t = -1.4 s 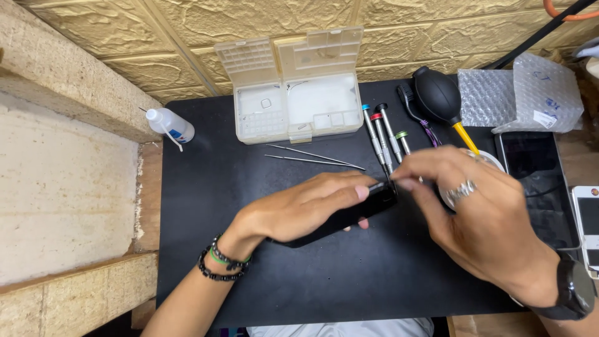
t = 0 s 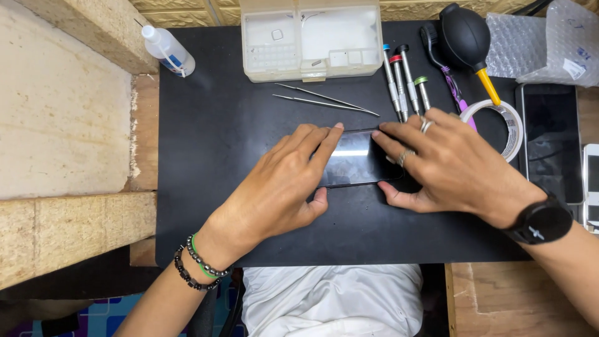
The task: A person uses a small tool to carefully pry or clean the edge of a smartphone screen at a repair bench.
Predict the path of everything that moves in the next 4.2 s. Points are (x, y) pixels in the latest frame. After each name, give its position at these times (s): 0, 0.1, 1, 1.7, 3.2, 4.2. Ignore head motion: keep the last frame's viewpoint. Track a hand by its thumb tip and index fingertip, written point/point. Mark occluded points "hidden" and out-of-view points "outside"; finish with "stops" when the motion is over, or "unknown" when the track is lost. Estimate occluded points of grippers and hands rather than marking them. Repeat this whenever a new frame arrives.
left hand: (318, 186)/(340, 126) (313, 183)/(344, 126) (318, 196)/(349, 142) (300, 186)/(309, 143) (297, 201)/(325, 140) (293, 193)/(304, 190)
right hand: (374, 186)/(378, 134) (375, 185)/(378, 141) (381, 184)/(373, 150) (359, 189)/(351, 161) (374, 199)/(369, 153) (427, 169)/(416, 159)

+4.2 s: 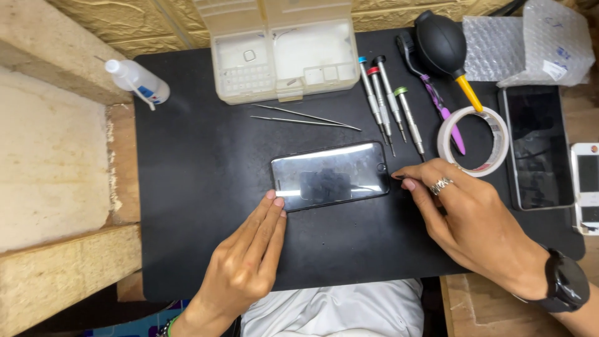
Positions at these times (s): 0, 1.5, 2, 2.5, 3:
black smartphone: (330, 176) (348, 176) (342, 174) (341, 171) (337, 171)
left hand: (273, 219)/(284, 215) (303, 202)/(292, 147) (307, 201)/(290, 145) (296, 195)/(288, 153) (294, 197)/(288, 161)
right hand: (408, 185)/(397, 175) (347, 212)/(355, 144) (341, 206)/(339, 131) (337, 203)/(342, 131) (315, 213)/(325, 128)

